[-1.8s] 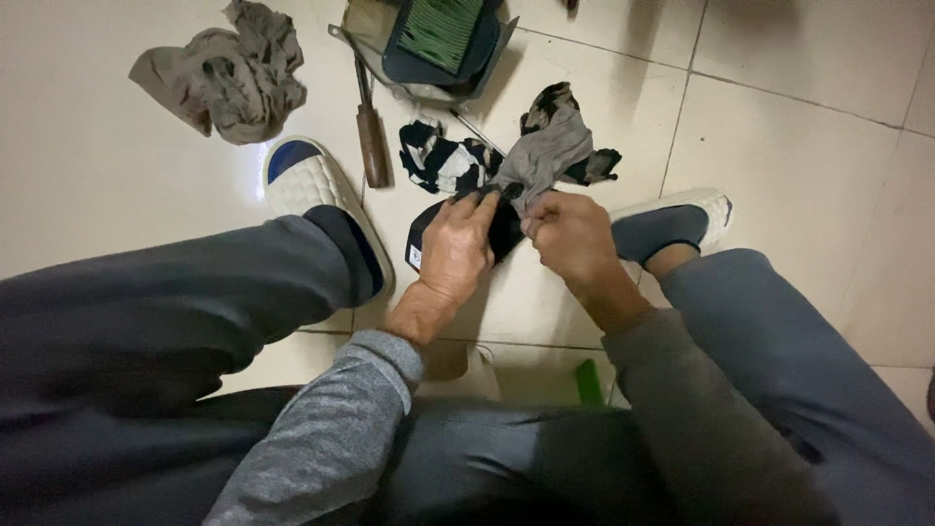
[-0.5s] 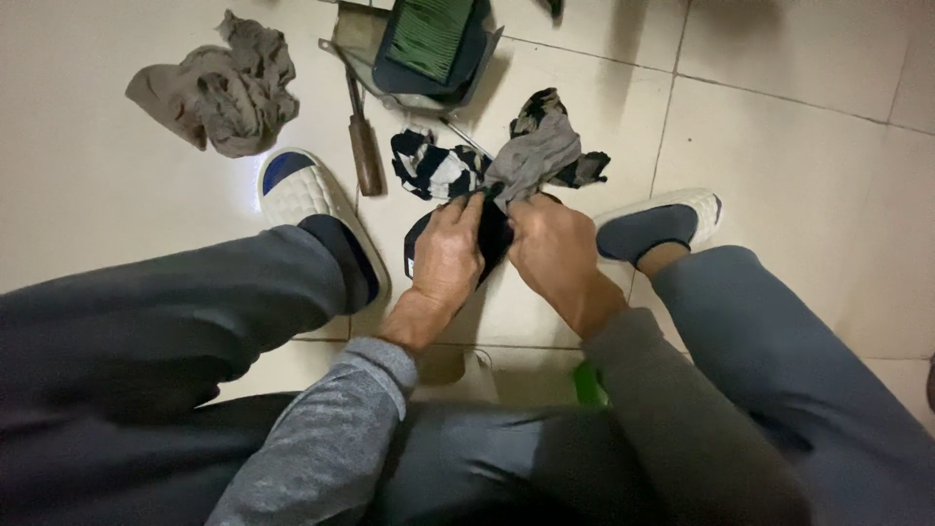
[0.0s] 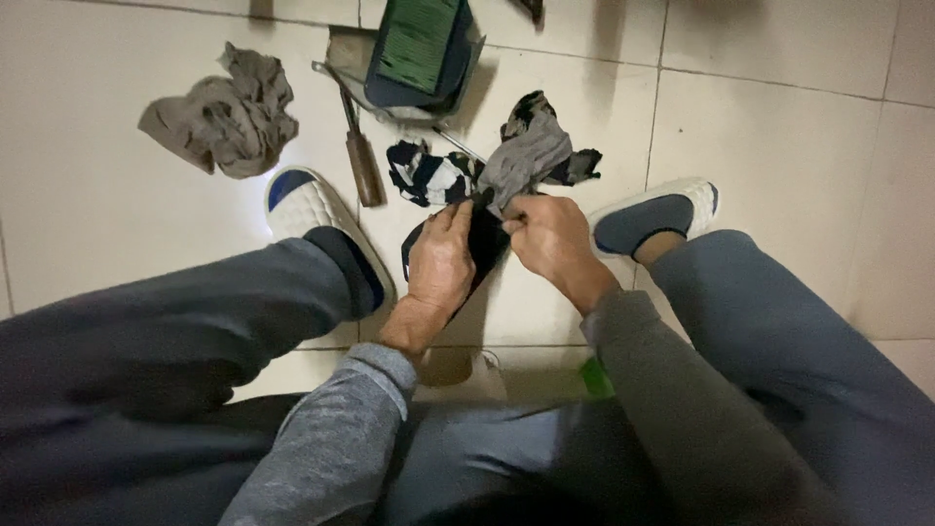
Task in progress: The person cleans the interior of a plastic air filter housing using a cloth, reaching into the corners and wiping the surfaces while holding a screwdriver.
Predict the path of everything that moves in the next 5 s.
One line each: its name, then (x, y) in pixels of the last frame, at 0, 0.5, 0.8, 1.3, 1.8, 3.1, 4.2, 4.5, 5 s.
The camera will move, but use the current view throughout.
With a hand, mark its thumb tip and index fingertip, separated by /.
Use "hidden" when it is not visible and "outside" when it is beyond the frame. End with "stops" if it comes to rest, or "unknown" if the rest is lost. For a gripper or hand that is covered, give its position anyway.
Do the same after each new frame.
light grey wiping cloth: (526, 158) (528, 156) (524, 160) (556, 143) (543, 159) (532, 165) (520, 160) stops
yellow-handled screwdriver: hidden (581, 235) (594, 227) (617, 212) hidden (576, 242) (563, 235) (549, 235) (589, 230)
left hand: (461, 235)/(469, 200) (451, 229)/(463, 191) (442, 236)/(449, 199) (428, 234)/(427, 220) (442, 217)/(428, 210) (456, 224)/(450, 207) stops
right hand: (514, 221)/(515, 227) (510, 213)/(504, 205) (536, 191)/(538, 182) (612, 152)/(615, 143) (541, 210)/(542, 217) (512, 223)/(515, 223) (505, 220)/(510, 226) (484, 228)/(481, 223) (531, 216)/(529, 215)

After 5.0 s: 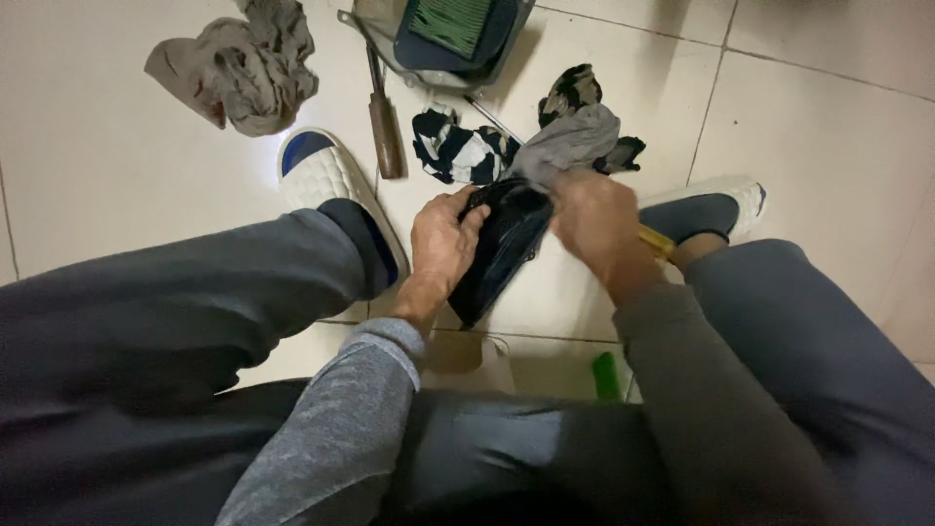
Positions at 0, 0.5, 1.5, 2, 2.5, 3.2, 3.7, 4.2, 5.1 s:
yellow-handled screwdriver: (628, 228) (609, 233) (569, 242) (537, 245) (531, 244) (588, 231) (565, 245) (562, 244) hidden
left hand: (483, 207)/(473, 188) (473, 203)/(460, 192) (486, 208)/(474, 203) (491, 214)/(484, 197) (494, 214)/(486, 193) (498, 215)/(496, 197) (494, 214)/(495, 196) (497, 209)/(496, 192) (467, 189)/(460, 175)
right hand: (566, 206)/(563, 205) (578, 207)/(567, 195) (538, 195)/(536, 187) (519, 198)/(520, 192) (507, 201)/(506, 204) (548, 203)/(550, 209) (535, 201)/(536, 212) (524, 200)/(525, 216) (557, 196)/(556, 188)

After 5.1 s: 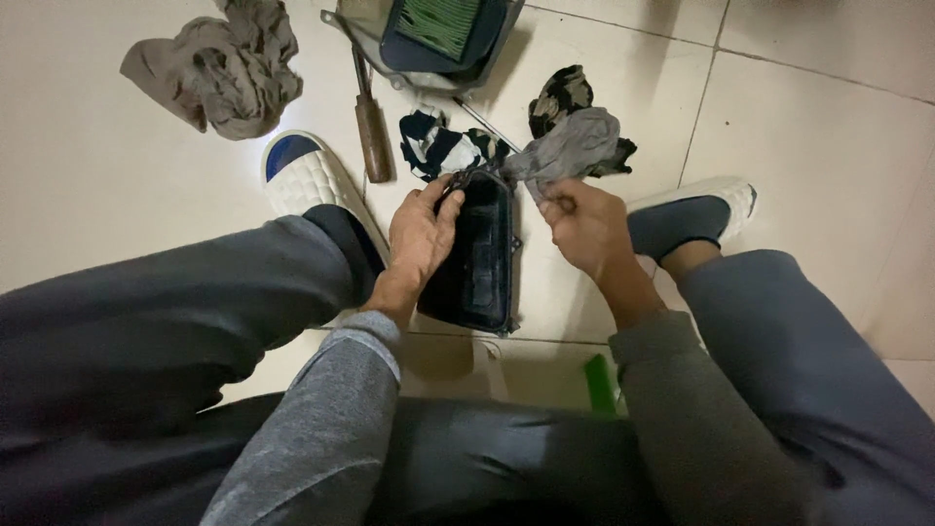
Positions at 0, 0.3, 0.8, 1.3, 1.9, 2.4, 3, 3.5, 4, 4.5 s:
black plastic air filter housing: (470, 253) (474, 254) (480, 275) (481, 272) (478, 269) (462, 281) (459, 280) (468, 278) (461, 281) (470, 277)
left hand: (456, 193)/(448, 179) (464, 193)/(461, 180) (476, 211)/(477, 202) (484, 208)/(485, 199) (490, 208)/(494, 198) (485, 225)/(486, 211) (450, 241)/(450, 224) (451, 250)/(454, 230) (449, 245)/(454, 226) (462, 240)/(465, 230)
right hand: (547, 201)/(546, 192) (536, 203)/(533, 197) (522, 209)/(523, 214) (542, 219)/(541, 224) (532, 214)/(533, 217) (517, 247)/(515, 234) (505, 233)/(507, 233) (531, 218)/(526, 223) (517, 240)/(519, 233) (536, 220)/(539, 229)

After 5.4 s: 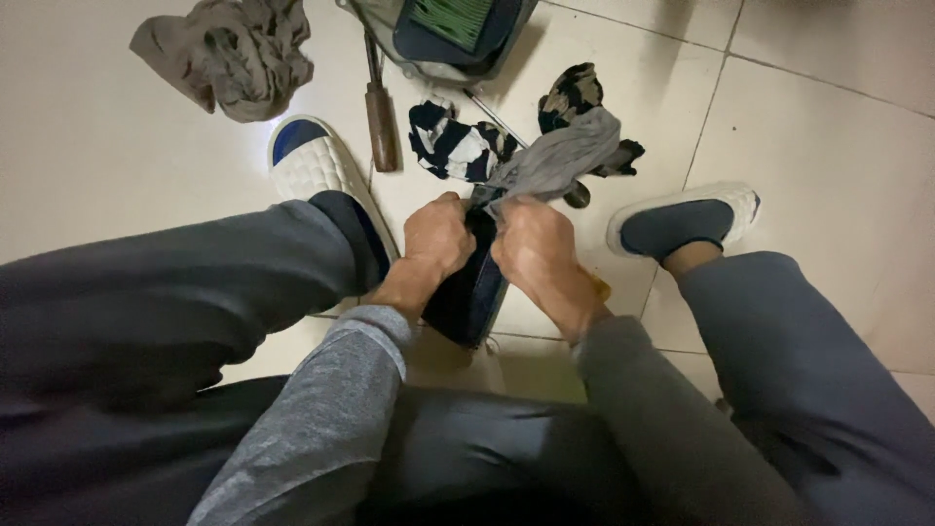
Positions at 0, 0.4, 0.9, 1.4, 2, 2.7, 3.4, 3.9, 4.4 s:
light grey wiping cloth: (560, 158) (549, 161) (551, 167) (553, 160) (552, 162) (551, 164) (542, 168) stops
yellow-handled screwdriver: (565, 259) (560, 256) (551, 260) (564, 251) (563, 257) (565, 260) (534, 282) stops
left hand: (460, 230)/(468, 219) (460, 235)/(460, 209) (462, 229)/(472, 203) (458, 247)/(465, 217) (452, 235)/(467, 214) (455, 235)/(466, 212) (455, 231)/(470, 203) (477, 205)/(490, 186) (470, 186)/(476, 180)
right hand: (503, 232)/(511, 232) (500, 232)/(505, 235) (482, 233)/(487, 233) (492, 226)/(501, 230) (493, 226)/(500, 223) (496, 232)/(498, 237) (489, 227)/(490, 219) (497, 231)/(494, 228) (506, 229)/(505, 222)

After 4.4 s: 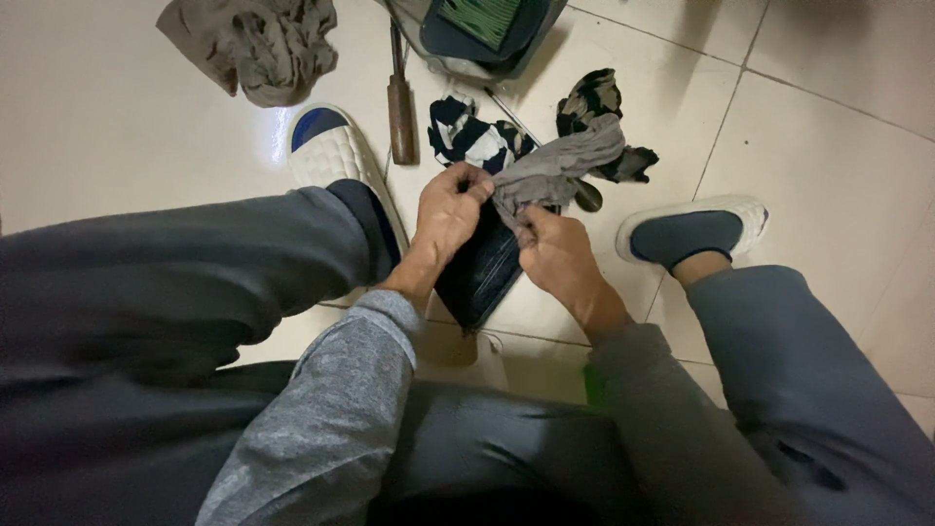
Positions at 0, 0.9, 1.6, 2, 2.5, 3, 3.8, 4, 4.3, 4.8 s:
black plastic air filter housing: (479, 264) (471, 268) (478, 265) (479, 235) (497, 243) (497, 238) (488, 227) (482, 227) stops
yellow-handled screwdriver: (551, 279) (553, 280) (558, 284) (549, 273) (553, 262) (584, 259) (544, 272) (532, 276) (537, 265) (520, 281)
left hand: (486, 183)/(491, 178) (485, 235)/(469, 196) (471, 230)/(464, 224) (490, 218)/(479, 206) (496, 212)/(494, 194) (498, 214)/(499, 196) (478, 218)/(497, 183) (478, 217)/(489, 176) (473, 232)/(445, 179) (465, 232)/(452, 174)
right hand: (519, 227)/(518, 220) (522, 227)/(520, 224) (523, 222)/(520, 228) (526, 214)/(524, 221) (517, 194)/(508, 214) (539, 203)/(533, 224) (514, 211)/(513, 223) (498, 213)/(502, 225) (503, 200)/(505, 208) (482, 215)/(483, 227)

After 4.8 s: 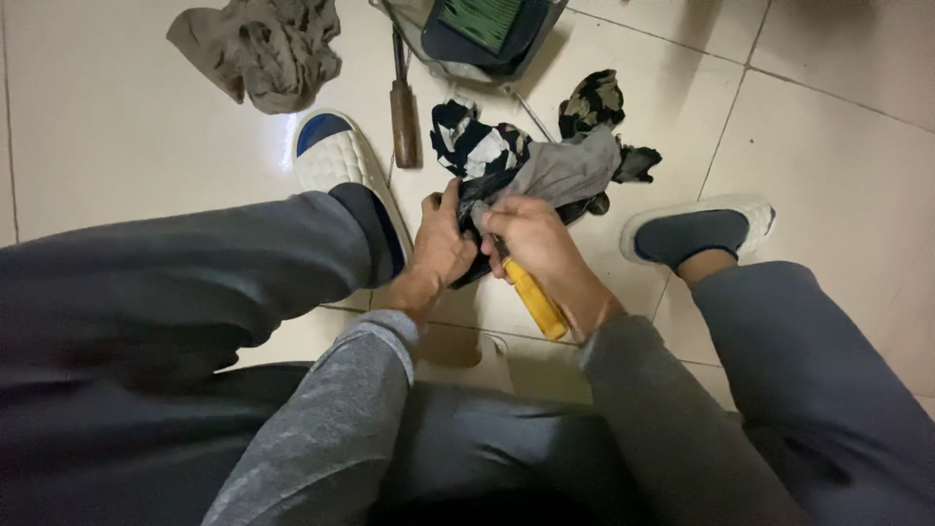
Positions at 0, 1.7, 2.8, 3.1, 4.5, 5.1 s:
black plastic air filter housing: (482, 226) (510, 241) (505, 258) (508, 259) (504, 260) (511, 255)
light grey wiping cloth: (562, 171) (602, 164) (603, 160) (603, 160) (598, 156) (597, 164)
yellow-handled screwdriver: (522, 281) hidden hidden hidden hidden (572, 290)
left hand: (468, 233)/(454, 176) (474, 211)/(472, 180) (506, 216)/(506, 184) (505, 218)/(505, 188) (494, 227)/(499, 201) (501, 223)/(506, 188)
right hand: (484, 215)/(484, 227) (616, 232)/(615, 233) (575, 219)/(574, 227) (573, 223)/(576, 229) (551, 202)/(558, 209) (564, 255)/(567, 246)

